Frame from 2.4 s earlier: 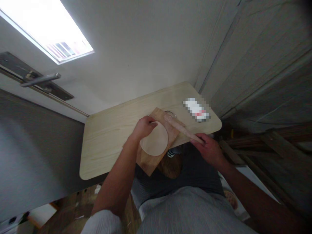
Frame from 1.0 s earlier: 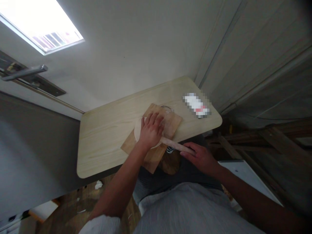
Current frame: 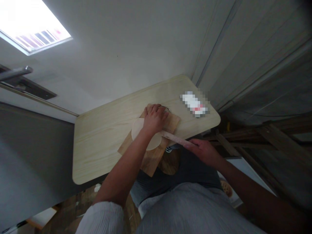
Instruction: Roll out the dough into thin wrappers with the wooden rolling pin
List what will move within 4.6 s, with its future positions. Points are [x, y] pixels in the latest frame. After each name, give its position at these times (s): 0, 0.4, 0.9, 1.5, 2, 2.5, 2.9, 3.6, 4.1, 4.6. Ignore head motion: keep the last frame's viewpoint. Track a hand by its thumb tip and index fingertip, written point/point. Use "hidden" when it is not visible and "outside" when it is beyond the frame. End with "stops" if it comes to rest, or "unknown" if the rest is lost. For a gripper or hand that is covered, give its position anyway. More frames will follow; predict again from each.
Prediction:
wooden rolling pin: [172, 137] [167, 138] [168, 135] [169, 132] [169, 132] [169, 133] [170, 130] [171, 123] [171, 128] [169, 137]
left hand: [167, 114]/[166, 110] [155, 117]/[154, 114] [159, 112]/[157, 108] [162, 108]/[159, 106] [161, 106]/[157, 106] [155, 114]/[153, 111] [154, 115]/[153, 109] [158, 106]/[156, 101] [156, 113]/[155, 107] [154, 131]/[150, 120]
right hand: [186, 145]/[186, 148] [178, 146]/[178, 148] [181, 144]/[179, 145] [183, 137]/[183, 139] [183, 140]/[184, 139] [184, 141]/[183, 137] [186, 138]/[186, 133] [190, 127]/[190, 126] [190, 132]/[189, 128] [191, 142]/[188, 136]

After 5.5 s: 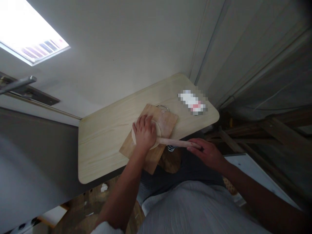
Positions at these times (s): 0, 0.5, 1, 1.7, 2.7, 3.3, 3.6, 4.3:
wooden rolling pin: [170, 142] [171, 135] [169, 143] [170, 139] [170, 135] [170, 138] [169, 134] [167, 127]
left hand: [154, 124]/[153, 117] [156, 115]/[154, 111] [155, 130]/[153, 123] [154, 127]/[152, 119] [154, 121]/[152, 114] [155, 130]/[151, 121] [154, 124]/[151, 116] [152, 112]/[149, 107]
right hand: [189, 148]/[187, 144] [190, 136]/[190, 136] [189, 148]/[191, 146] [191, 136]/[191, 134] [188, 136]/[191, 131] [188, 139]/[190, 130] [187, 132]/[189, 125] [183, 122]/[187, 122]

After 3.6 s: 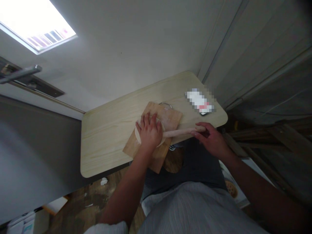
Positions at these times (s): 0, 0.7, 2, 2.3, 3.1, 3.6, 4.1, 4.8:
wooden rolling pin: [174, 133] [172, 126] [174, 136] [174, 133] [175, 129] [176, 126] [176, 123] [173, 124]
left hand: [159, 123]/[156, 114] [158, 110]/[154, 105] [162, 118]/[160, 111] [163, 114]/[161, 108] [162, 114]/[160, 110] [164, 109]/[161, 104] [164, 103]/[162, 101] [158, 110]/[156, 106]
right hand: [193, 133]/[195, 125] [189, 122]/[193, 122] [191, 140]/[193, 136] [193, 137]/[194, 134] [193, 131]/[194, 130] [196, 130]/[197, 126] [196, 123]/[196, 122] [192, 129]/[191, 125]

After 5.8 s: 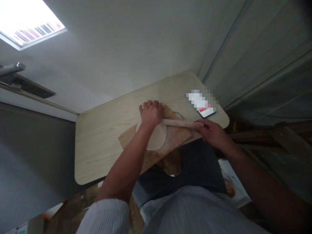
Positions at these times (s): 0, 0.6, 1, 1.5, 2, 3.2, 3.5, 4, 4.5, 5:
wooden rolling pin: [174, 123] [174, 120] [175, 118] [175, 121] [175, 123] [173, 138] [172, 142] [170, 131] [171, 134] [171, 136]
left hand: [160, 104]/[158, 105] [161, 99]/[159, 101] [161, 96]/[158, 98] [162, 100]/[160, 101] [161, 105]/[160, 103] [157, 134]/[153, 122] [157, 142]/[153, 130] [156, 113]/[153, 109] [159, 118]/[156, 113] [160, 122]/[158, 115]
right hand: [194, 125]/[193, 125] [194, 119]/[195, 121] [195, 117]/[195, 118] [195, 121]/[195, 122] [195, 126]/[195, 124] [194, 144]/[191, 138] [193, 148]/[192, 143] [190, 132]/[189, 123] [191, 133]/[190, 123] [193, 135]/[191, 128]

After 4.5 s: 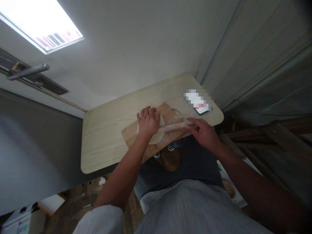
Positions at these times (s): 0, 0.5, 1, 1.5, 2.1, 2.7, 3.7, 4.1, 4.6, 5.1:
wooden rolling pin: [169, 128] [170, 130] [171, 133] [172, 137] [173, 138] [172, 131] [175, 134] [175, 130] [177, 127] [173, 130]
left hand: [159, 114]/[156, 110] [159, 117]/[157, 112] [161, 122]/[159, 115] [162, 130]/[160, 121] [163, 130]/[160, 120] [162, 114]/[160, 108] [162, 118]/[159, 113] [166, 113]/[163, 107] [169, 106]/[165, 102] [160, 111]/[157, 108]
right hand: [187, 127]/[186, 119] [189, 129]/[187, 123] [190, 133]/[188, 128] [191, 139]/[189, 133] [192, 139]/[190, 135] [192, 130]/[191, 130] [195, 138]/[194, 136] [195, 135]/[194, 133] [196, 131]/[195, 130] [189, 138]/[189, 135]

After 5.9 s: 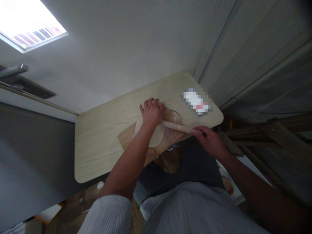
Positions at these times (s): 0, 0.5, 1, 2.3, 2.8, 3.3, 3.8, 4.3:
wooden rolling pin: [174, 126] [174, 131] [173, 127] [173, 122] [173, 117] [173, 119] [172, 123] [173, 125]
left hand: [163, 105]/[160, 101] [159, 112]/[157, 107] [159, 111]/[157, 106] [158, 109]/[156, 105] [158, 101]/[156, 99] [159, 104]/[157, 101] [149, 106]/[149, 106] [148, 105]/[150, 106]
right hand: [194, 132]/[192, 131] [191, 139]/[192, 135] [192, 131]/[193, 127] [193, 123]/[195, 116] [191, 118]/[193, 114] [191, 123]/[193, 118] [190, 128]/[190, 123] [189, 131]/[188, 127]

